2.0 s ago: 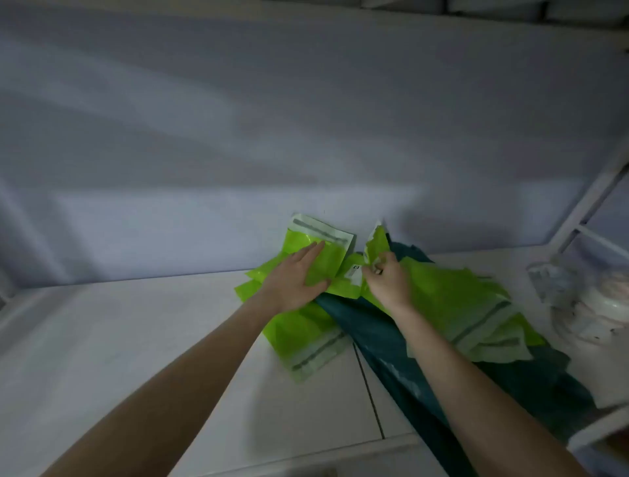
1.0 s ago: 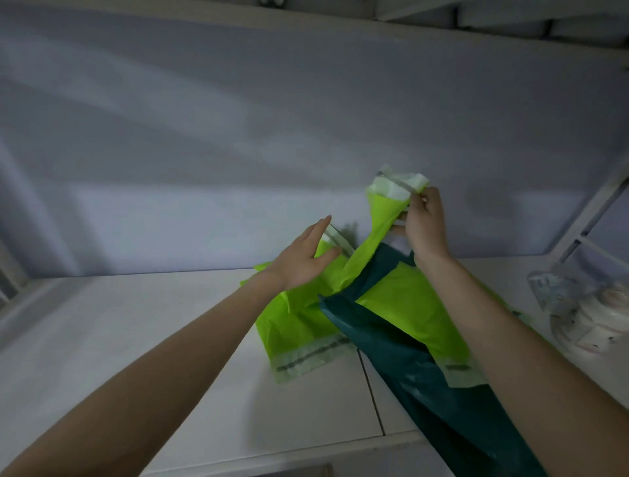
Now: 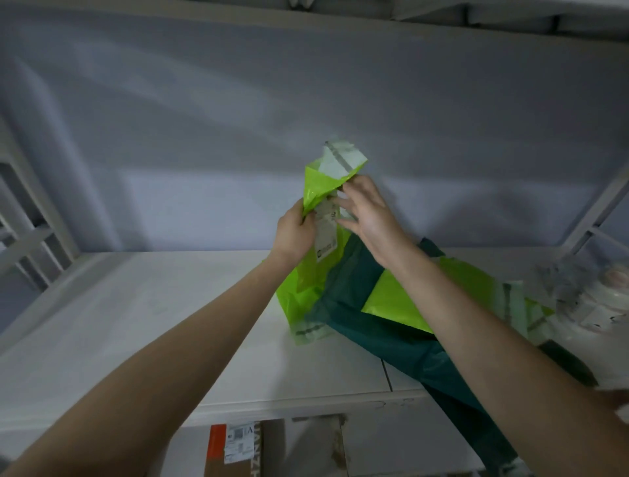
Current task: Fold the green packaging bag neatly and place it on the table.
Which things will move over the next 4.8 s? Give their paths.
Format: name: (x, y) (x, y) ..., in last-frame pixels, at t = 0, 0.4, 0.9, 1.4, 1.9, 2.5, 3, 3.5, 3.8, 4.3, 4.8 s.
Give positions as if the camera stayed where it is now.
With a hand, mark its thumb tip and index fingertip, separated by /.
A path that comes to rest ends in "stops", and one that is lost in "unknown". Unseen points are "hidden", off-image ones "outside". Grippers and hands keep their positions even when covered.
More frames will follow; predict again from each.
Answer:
lime green mailer bag with white labels: (324, 208) (297, 225) (287, 222) (250, 233) (211, 286) (210, 333) (216, 335) (215, 327) (212, 327) (215, 329) (209, 330)
left hand: (307, 211)/(315, 201) (278, 215)/(288, 217) (277, 216)/(286, 211) (219, 244)/(212, 254) (180, 287)/(163, 310) (178, 330)/(171, 343) (186, 314)/(174, 320) (180, 303)/(172, 320) (180, 304)/(179, 291) (208, 335)/(209, 311) (175, 319)/(189, 300)
right hand: (340, 185)/(338, 186) (307, 275)/(318, 242) (267, 258)/(274, 236) (275, 241)/(269, 241) (228, 300)/(225, 291) (228, 339)/(239, 325) (245, 323)/(254, 315) (256, 305)/(255, 296) (250, 306)/(255, 295) (218, 335)/(235, 312) (217, 332)/(229, 304)

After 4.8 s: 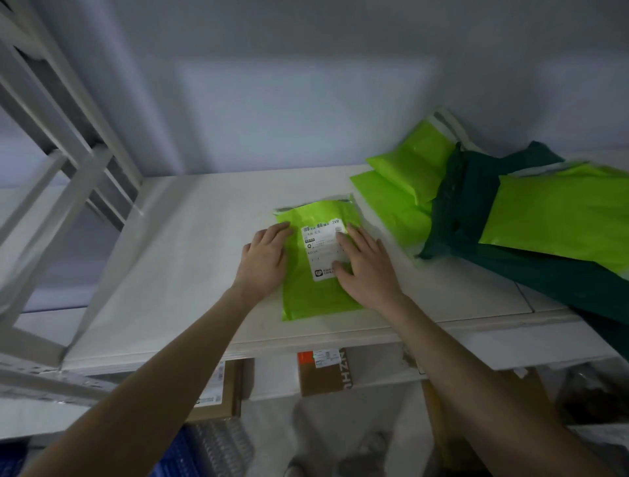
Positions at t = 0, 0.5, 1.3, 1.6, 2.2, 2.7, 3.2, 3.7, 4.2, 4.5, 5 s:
lime green mailer bag with white labels: (321, 258) (318, 257) (324, 258) (324, 264) (327, 270) (325, 269) (326, 269) (326, 263) (326, 242) (329, 242) (330, 256)
left hand: (283, 247)/(292, 226) (296, 255)/(287, 225) (319, 273)/(321, 251) (322, 275)/(321, 258) (315, 241)/(311, 215) (319, 252)/(305, 217) (283, 238)/(268, 216) (283, 254)/(285, 250) (285, 235)/(294, 224) (280, 213)/(298, 217) (294, 235)/(273, 228)
right hand: (334, 259)/(338, 229) (312, 269)/(314, 246) (323, 268)/(330, 244) (323, 276)/(331, 249) (332, 237)/(334, 210) (332, 246)/(334, 221) (368, 241)/(362, 216) (371, 258)/(368, 255) (367, 226)/(364, 222) (380, 200)/(367, 198) (373, 228)/(376, 217)

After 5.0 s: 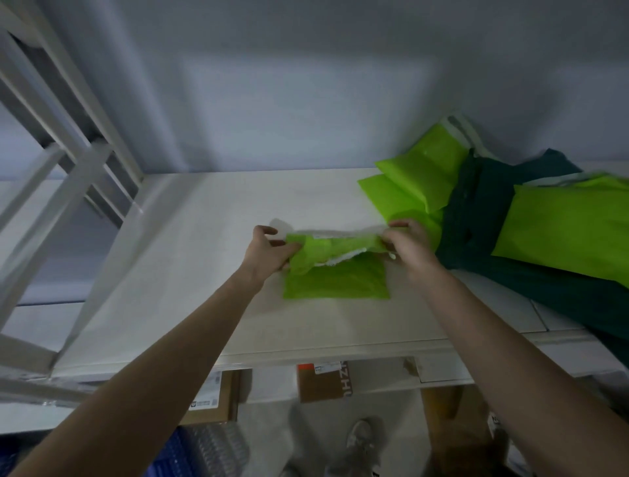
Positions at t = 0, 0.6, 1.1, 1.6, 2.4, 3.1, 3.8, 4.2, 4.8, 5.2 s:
left hand: (299, 241)/(277, 232) (299, 249)/(294, 250) (284, 236)/(288, 248) (286, 245)/(285, 253) (290, 232)/(278, 233) (308, 242)/(294, 229) (327, 259)/(319, 236) (324, 258)/(323, 237) (295, 257)/(290, 237) (280, 305)/(297, 282)
right hand: (381, 236)/(385, 225) (386, 219)/(383, 244) (382, 240)/(391, 260) (385, 247)/(387, 253) (383, 237)/(390, 233) (373, 250)/(371, 228) (335, 257)/(338, 233) (334, 256)/(335, 237) (336, 260)/(332, 245) (310, 298)/(309, 281)

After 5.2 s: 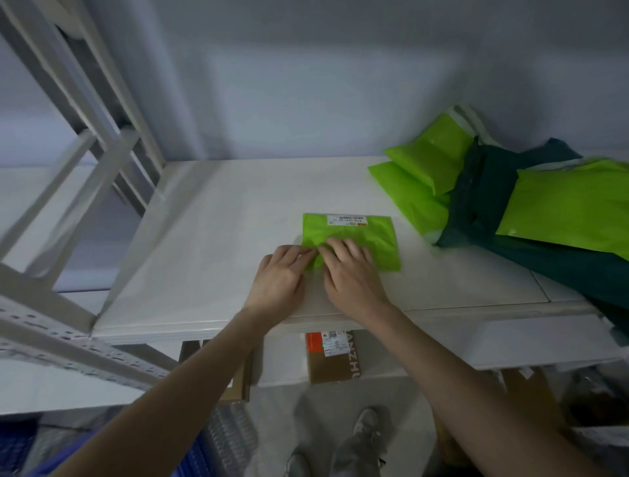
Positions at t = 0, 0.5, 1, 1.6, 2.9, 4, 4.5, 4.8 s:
lime green mailer bag with white labels: (350, 242) (350, 242) (351, 243) (351, 242) (346, 245) (259, 224) (199, 224) (200, 225)
left hand: (299, 275)/(313, 257) (317, 283)/(311, 270) (330, 278)/(329, 254) (354, 271)/(336, 259) (361, 264)/(331, 256) (226, 228)/(226, 226) (162, 212)/(159, 201) (169, 221)/(167, 202)
right hand: (327, 269)/(324, 256) (331, 288)/(329, 261) (346, 278)/(344, 259) (379, 279)/(383, 262) (386, 245)/(397, 222) (274, 219)/(277, 201) (218, 228)/(220, 208) (220, 232)/(222, 214)

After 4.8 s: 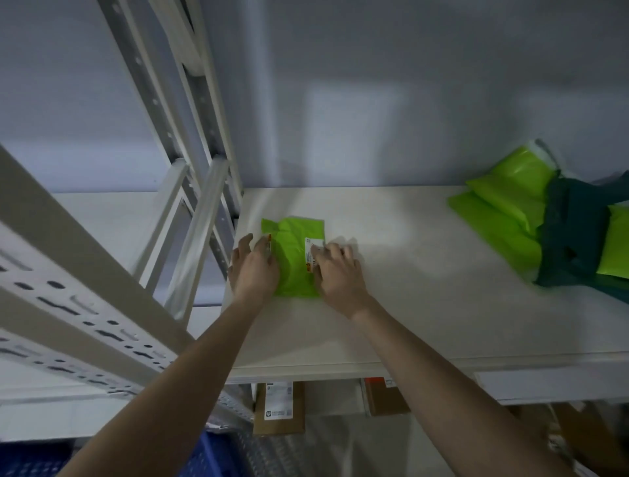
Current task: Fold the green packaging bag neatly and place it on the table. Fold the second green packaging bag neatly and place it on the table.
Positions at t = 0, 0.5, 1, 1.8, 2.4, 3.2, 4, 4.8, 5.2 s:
plain lime green mailer bag: (616, 242) (616, 242) (616, 242) (579, 250) (563, 197) (474, 181) (382, 283) (382, 270) (385, 273)
left hand: (268, 254)/(261, 233) (348, 230)/(341, 214) (559, 220)/(549, 204) outside outside outside (426, 264)/(408, 239) (471, 295)/(449, 267) (472, 301)/(451, 270)
right hand: (318, 265)/(315, 246) (395, 250)/(401, 222) (626, 224)/outside outside outside outside (489, 262)/(496, 248) (483, 297)/(458, 267) (482, 302)/(465, 270)

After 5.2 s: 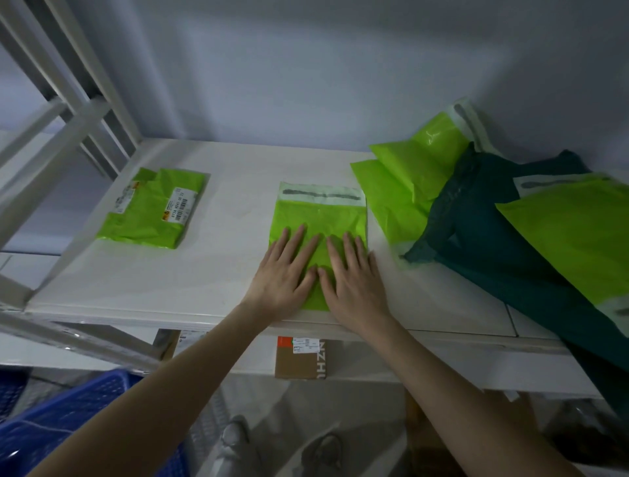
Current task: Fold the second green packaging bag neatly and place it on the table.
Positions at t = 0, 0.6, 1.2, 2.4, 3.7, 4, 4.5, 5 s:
plain lime green mailer bag: (318, 244) (317, 251) (319, 251) (318, 241) (321, 261) (327, 256) (324, 253) (324, 252)
left hand: (315, 267)/(314, 235) (315, 232)/(319, 208) (316, 233)/(296, 199) (282, 221)/(281, 212) (284, 229)/(264, 223) (277, 236)/(286, 233) (279, 235)/(283, 225) (276, 241)/(281, 225)
right hand: (321, 268)/(330, 237) (319, 229)/(324, 204) (322, 232)/(344, 203) (359, 236)/(362, 222) (356, 248)/(378, 229) (366, 242)/(379, 229) (363, 246)/(371, 239) (366, 247)/(370, 240)

